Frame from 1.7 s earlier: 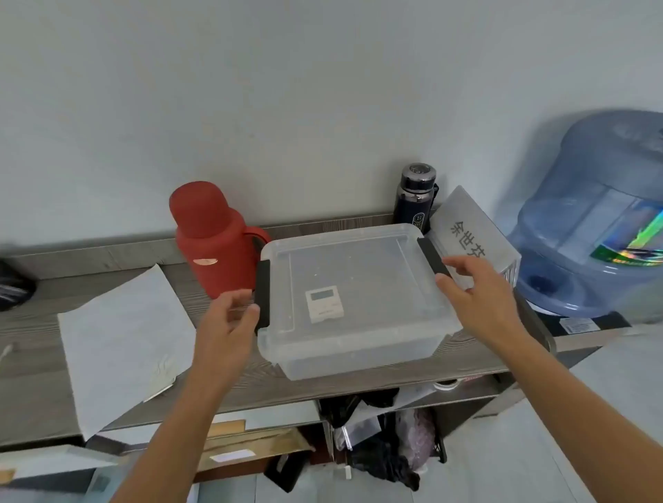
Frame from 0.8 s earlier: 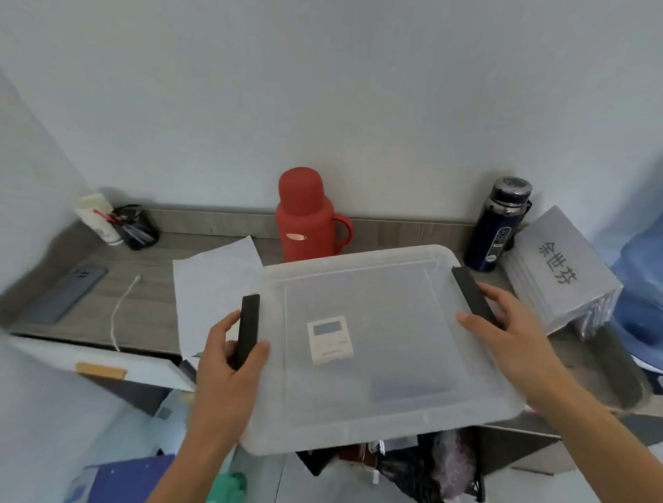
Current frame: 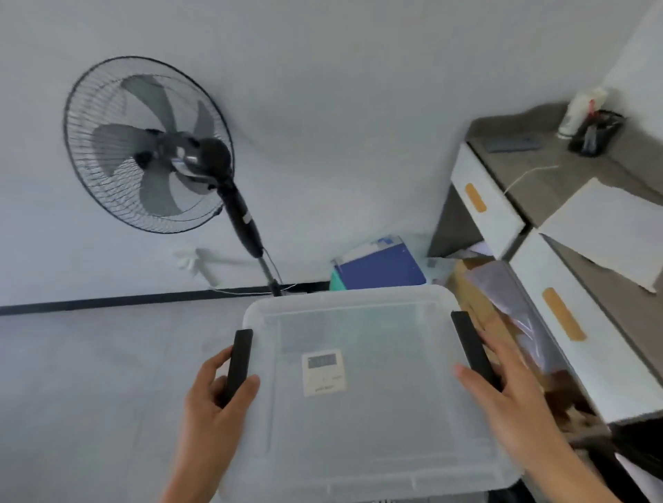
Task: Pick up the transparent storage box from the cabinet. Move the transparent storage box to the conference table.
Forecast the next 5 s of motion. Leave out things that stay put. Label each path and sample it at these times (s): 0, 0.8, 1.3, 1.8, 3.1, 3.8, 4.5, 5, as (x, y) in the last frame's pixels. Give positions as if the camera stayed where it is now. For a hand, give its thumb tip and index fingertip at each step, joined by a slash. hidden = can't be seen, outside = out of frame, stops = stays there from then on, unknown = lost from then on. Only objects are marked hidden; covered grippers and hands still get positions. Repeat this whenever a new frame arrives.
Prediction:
transparent storage box with black latches: (365, 399) (8, 372) outside outside outside outside outside outside
transparent plastic lid: (363, 387) outside outside outside outside outside outside outside
small white digital timer: (323, 372) outside outside outside outside outside outside outside
left hand: (267, 376)/(253, 348) outside outside outside outside outside outside outside
right hand: (453, 369)/(461, 328) (58, 299)/(56, 275) outside outside outside outside outside outside

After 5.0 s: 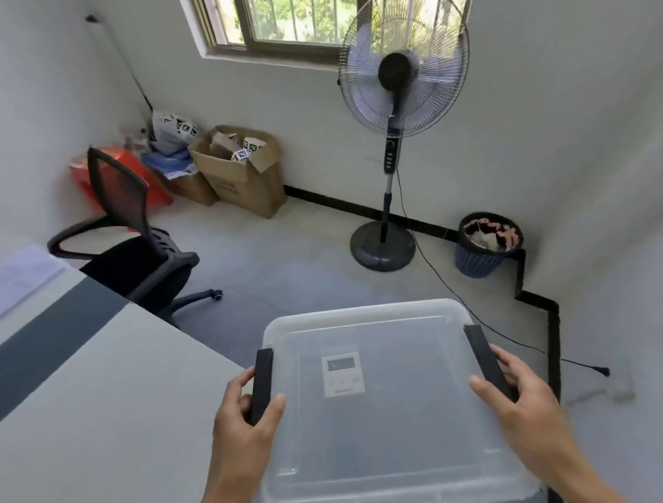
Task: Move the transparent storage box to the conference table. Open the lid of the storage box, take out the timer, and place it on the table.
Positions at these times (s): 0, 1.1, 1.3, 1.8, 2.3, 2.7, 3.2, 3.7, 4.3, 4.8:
transparent storage box with black latches: (385, 407) (218, 211) (188, 233) (113, 307) (95, 358) (89, 364) (93, 361) stops
transparent plastic lid: (385, 396) (212, 205) (180, 229) (102, 308) (78, 365) (72, 371) (76, 368) (71, 363) outside outside
small white digital timer: (343, 374) (194, 240) (168, 271) (103, 359) (92, 416) (91, 422) (96, 420) stops
left hand: (286, 398)/(269, 370) (175, 241)/(154, 245) (159, 279)/(136, 288) (97, 356)/(84, 391) (88, 399)/(86, 442) (102, 401)/(95, 434) (110, 398)/(92, 443) (89, 397)/(98, 411) (69, 443)/(68, 486) (94, 435)/(95, 434)
right hand: (466, 381)/(477, 346) (221, 169)/(211, 164) (177, 189)/(163, 187) (70, 263)/(54, 268) (34, 331)/(15, 342) (39, 331)/(27, 343) (29, 327)/(24, 341) (39, 313)/(33, 326) outside outside

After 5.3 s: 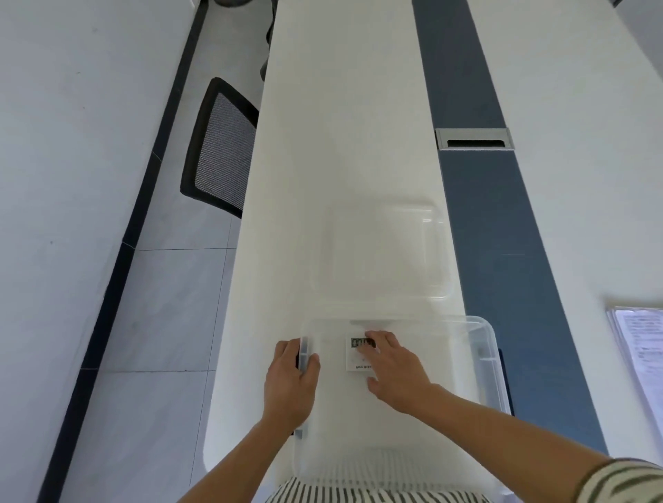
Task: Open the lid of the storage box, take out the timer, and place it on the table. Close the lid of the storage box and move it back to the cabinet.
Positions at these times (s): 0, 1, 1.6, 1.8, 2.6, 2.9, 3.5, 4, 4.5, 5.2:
transparent plastic lid: (381, 252) (381, 252) (381, 252) (381, 252) (381, 252) (381, 252) (381, 252) (381, 252) (383, 251) (396, 265)
small white digital timer: (362, 353) (407, 347) (411, 358) (425, 349) (522, 350) (560, 284) (541, 264) stops
left hand: (314, 352)/(314, 350) (418, 348)/(400, 321) (400, 356)/(389, 325) (405, 352)/(395, 342) (454, 310)/(458, 308) (430, 317)/(414, 315) (431, 318)/(412, 316) (381, 303)/(371, 291) (310, 350)/(310, 346) (307, 357)/(305, 351)
right hand: (370, 380)/(362, 352) (426, 359)/(413, 350) (446, 382)/(426, 336) (434, 390)/(436, 319) (538, 392)/(557, 344) (559, 292)/(585, 287) (532, 267)/(564, 269) (507, 246)/(525, 232) (452, 269)/(461, 274) (488, 262)/(479, 260)

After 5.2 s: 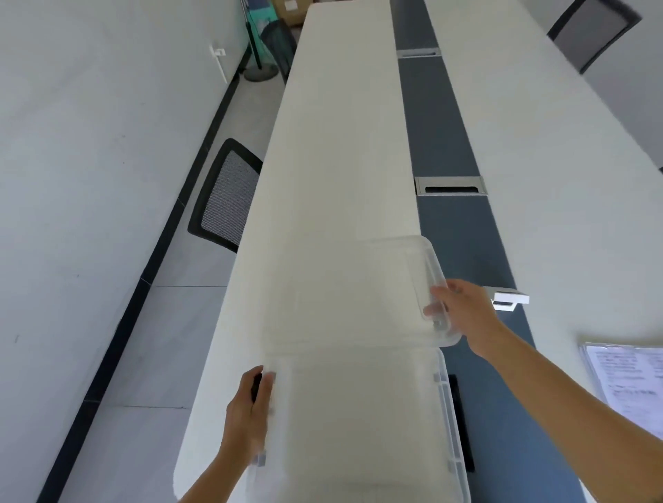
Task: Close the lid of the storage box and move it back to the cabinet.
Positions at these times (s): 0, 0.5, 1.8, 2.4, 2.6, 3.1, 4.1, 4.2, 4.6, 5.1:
transparent storage box with black latches: (357, 430) (357, 430) (357, 430) (353, 432) (346, 432) (227, 491) outside outside outside (46, 185)
transparent plastic lid: (360, 294) (361, 413) (356, 423) (353, 419) (346, 420) (232, 465) outside outside outside (52, 185)
left hand: (270, 374)/(271, 371) (261, 413)/(259, 394) (263, 408)/(261, 411) (263, 410)/(258, 416) (258, 413)/(249, 389) outside outside outside outside outside
right hand: (434, 289)/(429, 288) (442, 430)/(447, 418) (434, 423)/(448, 435) (429, 424)/(449, 417) (427, 427)/(446, 416) (295, 444)/(309, 380) outside outside outside/(9, 259) (65, 155)/(82, 140)

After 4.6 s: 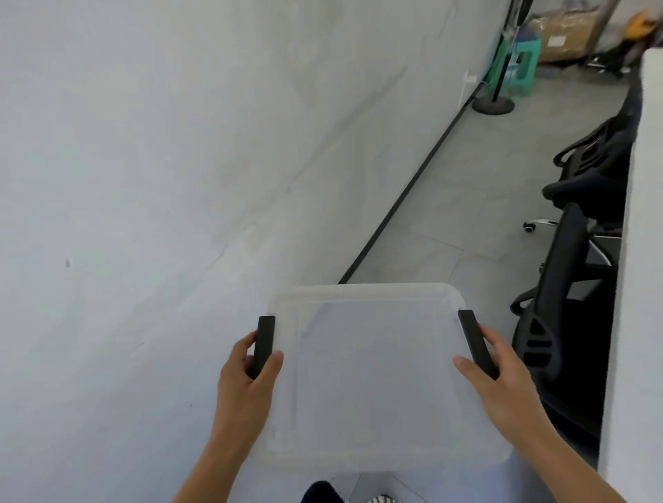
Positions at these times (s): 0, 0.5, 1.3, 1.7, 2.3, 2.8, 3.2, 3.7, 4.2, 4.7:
transparent storage box with black latches: (375, 379) (417, 205) (496, 86) (517, 55) (559, 20) outside outside outside outside outside
transparent plastic lid: (374, 370) (417, 191) (500, 72) (520, 43) (563, 9) outside outside outside outside outside
left hand: (278, 354)/(267, 330) (362, 167)/(357, 160) (461, 61)/(455, 59) (488, 32)/(484, 33) outside outside outside outside outside outside
right hand: (454, 359)/(464, 329) (472, 194)/(489, 181) (542, 71)/(556, 65) (557, 40)/(569, 38) (597, 6)/(607, 5) outside outside outside outside outside

